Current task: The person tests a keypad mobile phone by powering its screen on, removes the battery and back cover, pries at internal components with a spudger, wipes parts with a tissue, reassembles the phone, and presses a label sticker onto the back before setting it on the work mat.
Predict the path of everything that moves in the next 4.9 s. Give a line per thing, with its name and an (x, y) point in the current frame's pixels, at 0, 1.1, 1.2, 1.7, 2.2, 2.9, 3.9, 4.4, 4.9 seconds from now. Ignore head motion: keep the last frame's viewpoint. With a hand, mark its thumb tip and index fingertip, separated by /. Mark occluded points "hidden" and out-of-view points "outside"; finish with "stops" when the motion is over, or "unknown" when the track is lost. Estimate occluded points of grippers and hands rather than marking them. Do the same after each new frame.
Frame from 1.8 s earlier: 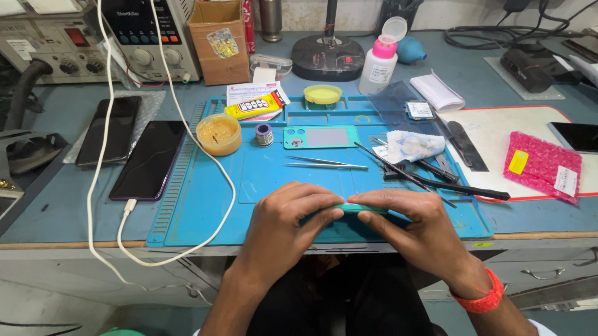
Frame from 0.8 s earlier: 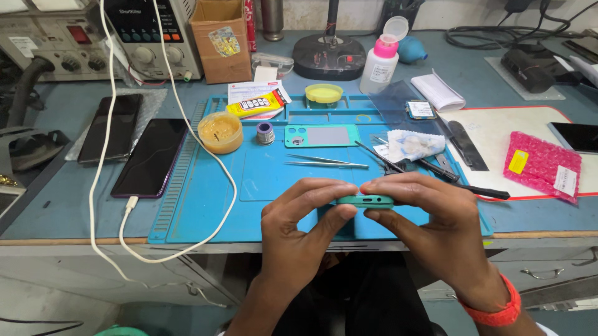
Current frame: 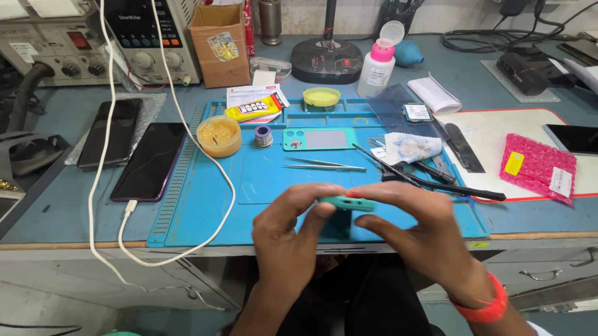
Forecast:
teal keypad phone: (346, 206) (340, 215) (340, 213) (350, 213) (355, 207) (384, 197) (318, 152) (349, 206) (350, 208)
red phone battery: hidden hidden hidden hidden hidden hidden (317, 152) (349, 205) (351, 207)
left hand: (331, 204)/(331, 187) (332, 221)/(330, 205) (332, 219)/(330, 204) (317, 222)/(318, 204) (313, 219)/(314, 196) (372, 231)/(351, 172) (330, 185)/(327, 139) (351, 230)/(353, 186) (347, 229)/(350, 181)
right hand: (359, 221)/(356, 193) (352, 224)/(349, 209) (353, 222)/(349, 207) (379, 226)/(375, 204) (384, 217)/(379, 200) (411, 186)/(390, 177) (413, 183)/(394, 174) (426, 180)/(412, 173) (422, 168)/(418, 138)

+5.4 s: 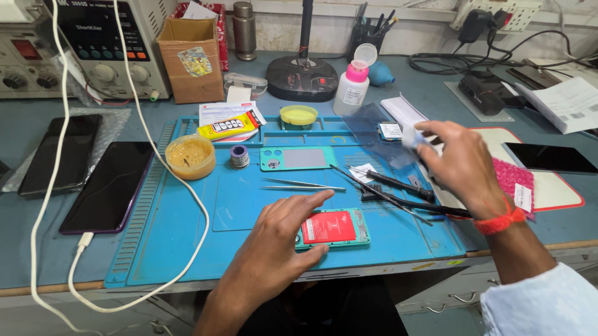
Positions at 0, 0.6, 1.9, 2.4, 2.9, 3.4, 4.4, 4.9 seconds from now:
teal keypad phone: (329, 229) (329, 218) (303, 191) (288, 200) (292, 226) stops
red phone battery: (329, 228) (329, 215) (327, 210) (348, 227) stops
crumpled white-blue wiping cloth: (414, 140) (417, 158) stops
left hand: (325, 251)/(331, 191) (325, 241)/(311, 164) (290, 184)/(305, 159) (291, 208)/(269, 159) (293, 237)/(245, 165) (305, 238)/(258, 174) (311, 219)/(268, 166) (296, 203)/(268, 159)
right hand: (417, 148)/(417, 126) (344, 241)/(331, 186) (341, 204)/(351, 182) (378, 169)/(372, 157) (368, 175)/(373, 167) (368, 171)/(374, 169) (367, 168)/(370, 165) (369, 142)/(369, 145)

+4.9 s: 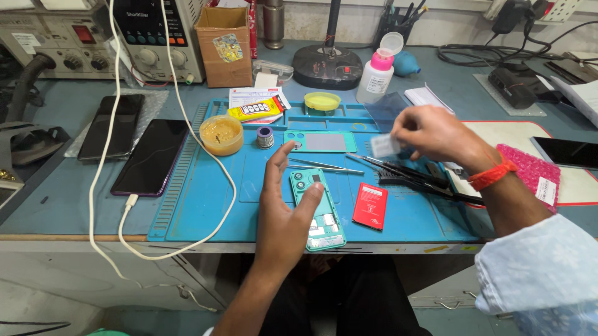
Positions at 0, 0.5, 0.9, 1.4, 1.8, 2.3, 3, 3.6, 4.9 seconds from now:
white barcode label sticker: (385, 146) (333, 169) (324, 168) (325, 172) stops
left hand: (320, 186)/(295, 144) (318, 162)/(319, 153) (317, 166)/(311, 149) (320, 169)/(314, 153) (320, 169)/(315, 153) (320, 170)/(315, 154) (324, 172)/(320, 154) (328, 178)/(325, 160) (331, 180)/(329, 160)
right hand: (395, 133)/(394, 136) (348, 159)/(348, 159) (349, 173)/(341, 172) (349, 179)/(343, 181) stops

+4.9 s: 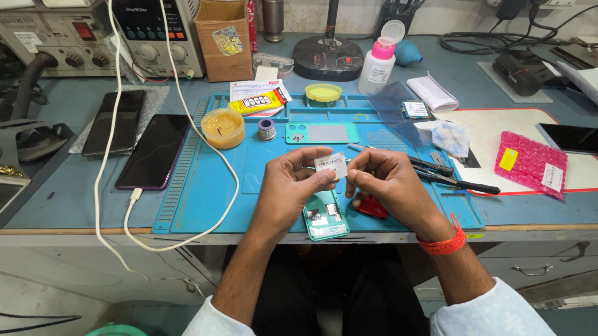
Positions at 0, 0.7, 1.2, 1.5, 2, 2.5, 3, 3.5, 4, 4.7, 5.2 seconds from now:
white barcode label sticker: (331, 167) (332, 164) (373, 176) (274, 174) (276, 176) (311, 171) (366, 148) (359, 152) (343, 151) (348, 146) (356, 169)
white sticker backing paper: hidden hidden hidden hidden hidden hidden hidden hidden (362, 152) (405, 144) (405, 144)
left hand: (333, 173)/(332, 153) (333, 169)/(329, 146) (12, 5)/outside outside (21, 97)/(24, 104) (32, 63)/(27, 61) (353, 120)/(346, 108) (355, 164)/(356, 158) (329, 142)/(333, 146) (346, 165)/(340, 157) (361, 187)/(358, 175)
right hand: (350, 173)/(348, 177) (351, 171)/(349, 175) (394, 182)/(391, 186) (304, 176)/(304, 178) (292, 164)/(292, 166) (325, 171)/(324, 171) (383, 158)/(380, 163) (363, 159)/(357, 163) (375, 162)/(373, 166) (398, 153)/(386, 163) (376, 164)/(372, 173)

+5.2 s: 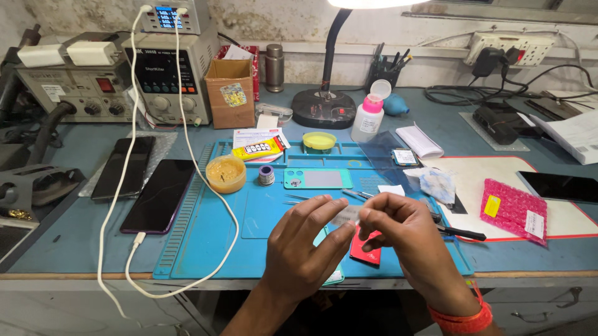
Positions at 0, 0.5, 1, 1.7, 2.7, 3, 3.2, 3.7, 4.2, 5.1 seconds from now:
teal keypad phone: (327, 261) (320, 241) (318, 234) (327, 214) stops
white barcode label sticker: (347, 216) (363, 215) (363, 214) (330, 208) (327, 208) stops
left hand: (351, 233)/(348, 222) (338, 251)/(302, 191) (331, 248)/(291, 181) (330, 226)/(316, 183) (331, 226)/(316, 182) (330, 225)/(315, 182) (331, 225)/(316, 182) (328, 226)/(316, 182) (320, 206)/(318, 187) (316, 206)/(314, 188)
right hand: (365, 211)/(362, 218) (384, 209)/(380, 215) (384, 210)/(379, 217) (346, 206)/(344, 211) (341, 208)/(337, 209) (340, 208)/(337, 210) (339, 208)/(336, 209) (338, 207)/(336, 210) (337, 208)/(335, 209) (337, 208)/(345, 190)

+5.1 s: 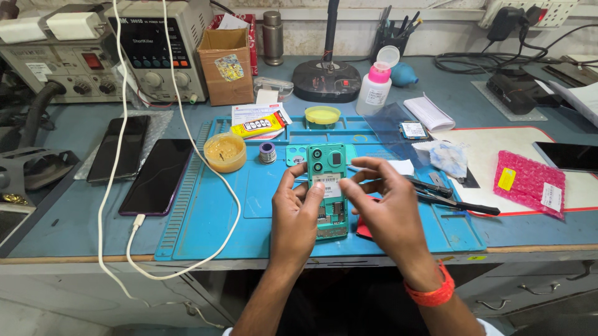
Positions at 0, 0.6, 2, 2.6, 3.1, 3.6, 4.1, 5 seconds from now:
teal keypad phone: (328, 191) (329, 191) (333, 192) (339, 193) (327, 184) (312, 181) (317, 176) (326, 182)
red phone battery: (365, 224) (365, 224) (365, 224) (365, 224) (375, 214) (375, 210) (383, 197) (330, 182)
white barcode label sticker: (327, 186) (328, 185) (334, 184) (338, 188) (326, 178) (310, 173) (317, 169) (319, 170)
left hand: (320, 182)/(317, 164) (308, 179)/(319, 165) (313, 182)/(324, 163) (335, 197)/(324, 157) (320, 184)/(308, 154) (323, 192)/(298, 154) (296, 170)/(311, 154) (303, 175)/(322, 158)
right hand: (342, 184)/(350, 165) (318, 182)/(321, 178) (324, 182)/(321, 172) (373, 203)/(381, 159) (364, 242)/(368, 187) (368, 223)/(365, 180) (388, 196)/(384, 174) (333, 186)/(330, 155)

